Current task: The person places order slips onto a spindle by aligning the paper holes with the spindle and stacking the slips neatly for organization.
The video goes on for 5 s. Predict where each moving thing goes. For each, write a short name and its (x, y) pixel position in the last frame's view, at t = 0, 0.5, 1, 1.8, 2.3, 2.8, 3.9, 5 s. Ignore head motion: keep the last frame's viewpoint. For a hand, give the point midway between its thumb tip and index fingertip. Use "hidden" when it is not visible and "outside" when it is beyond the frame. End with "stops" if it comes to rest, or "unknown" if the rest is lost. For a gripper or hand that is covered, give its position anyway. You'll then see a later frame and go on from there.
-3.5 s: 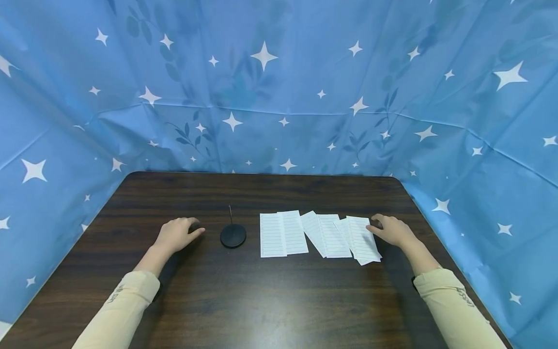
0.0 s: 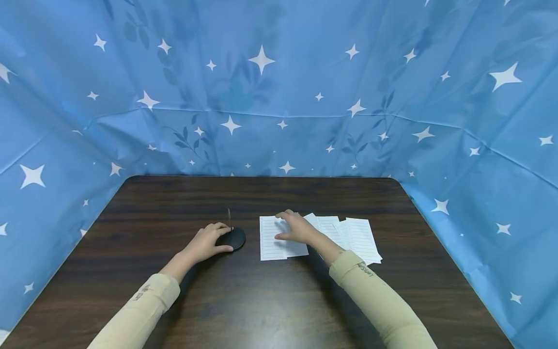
white paper order slip: (272, 238) (272, 237) (272, 237) (269, 236) (271, 227) (273, 226) (273, 225) (264, 222)
right hand: (279, 228) (277, 229) (277, 230) (274, 228) (278, 224) (279, 219) (280, 222) (272, 218)

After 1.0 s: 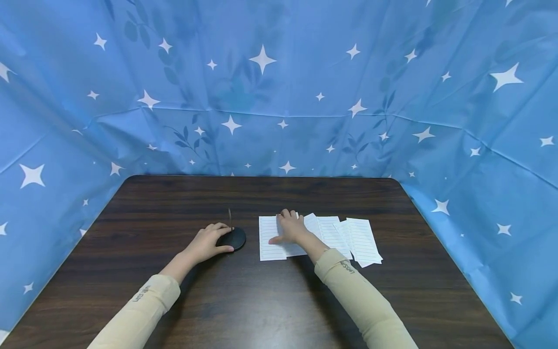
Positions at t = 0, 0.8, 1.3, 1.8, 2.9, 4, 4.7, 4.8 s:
white paper order slip: (272, 237) (270, 236) (272, 227) (273, 226) (273, 225) (264, 222) (254, 219) (253, 219)
left hand: (237, 240) (237, 240) (237, 240) (237, 240) (236, 239) (234, 237) (224, 217) (224, 213)
right hand: (277, 231) (275, 228) (279, 224) (279, 219) (280, 222) (273, 218) (261, 216) (259, 215)

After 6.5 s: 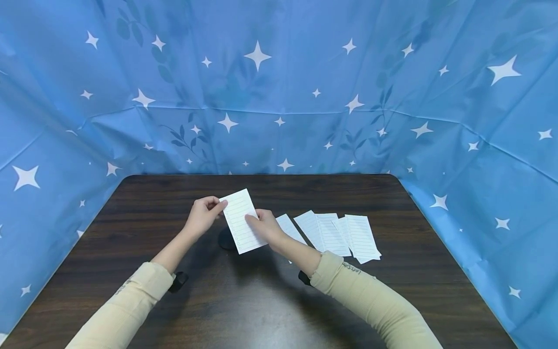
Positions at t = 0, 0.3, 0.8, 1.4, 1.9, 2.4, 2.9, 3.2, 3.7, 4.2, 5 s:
white paper order slip: (242, 221) (243, 221) (243, 222) (243, 230) (244, 236) (245, 240) (246, 245) (246, 247) (247, 249) stops
left hand: (229, 206) (228, 205) (229, 206) (229, 213) (230, 218) (231, 222) (232, 228) stops
right hand: (248, 217) (248, 219) (249, 220) (252, 230) (257, 237) (258, 241) (260, 246) (260, 248) (263, 251) (263, 251) (269, 239)

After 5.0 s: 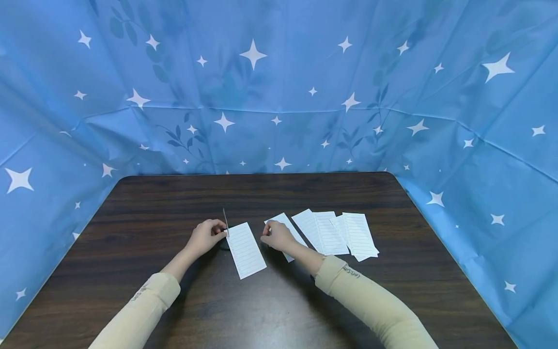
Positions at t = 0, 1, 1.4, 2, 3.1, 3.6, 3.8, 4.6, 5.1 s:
right hand: (267, 238) (290, 232) (291, 233) (293, 234) (294, 229) (293, 232) (294, 229) (294, 224) (292, 222)

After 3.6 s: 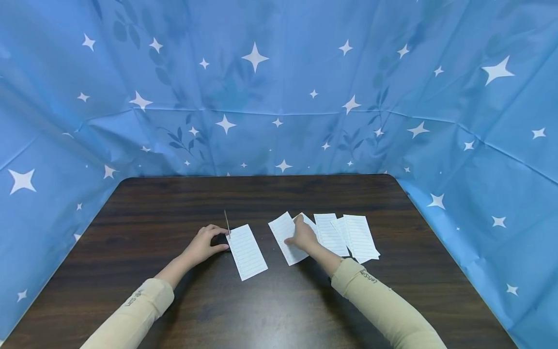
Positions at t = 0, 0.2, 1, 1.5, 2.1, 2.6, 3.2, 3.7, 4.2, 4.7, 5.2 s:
white paper order slip: (287, 238) (286, 239) (287, 234) (285, 231) (283, 226) (278, 224) (272, 223) (266, 222) (258, 223) (249, 222) (243, 224)
left hand: (232, 240) (231, 240) (231, 241) (231, 241) (232, 240) (232, 240) (229, 237) (226, 231) (218, 219) (219, 211) (225, 208)
right hand: (294, 233) (295, 231) (294, 226) (293, 223) (290, 219) (285, 216) (278, 215) (272, 214) (264, 214) (254, 214) (250, 215)

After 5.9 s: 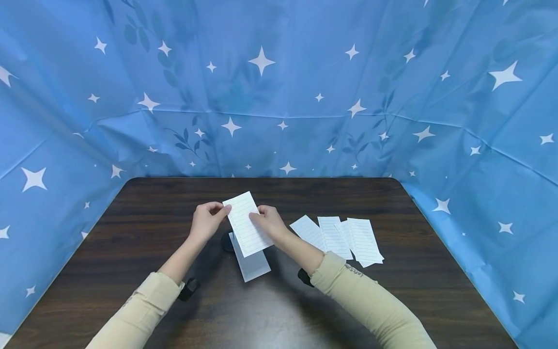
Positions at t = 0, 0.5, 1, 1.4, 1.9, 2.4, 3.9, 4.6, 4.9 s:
white paper order slip: (248, 224) (248, 224) (248, 224) (248, 224) (248, 231) (248, 235) (248, 246) (250, 250) (250, 251)
left hand: (232, 209) (233, 209) (232, 209) (232, 209) (232, 215) (231, 219) (232, 229) (234, 235) (233, 236)
right hand: (253, 216) (254, 216) (255, 217) (254, 218) (255, 225) (259, 230) (262, 242) (264, 246) (264, 246)

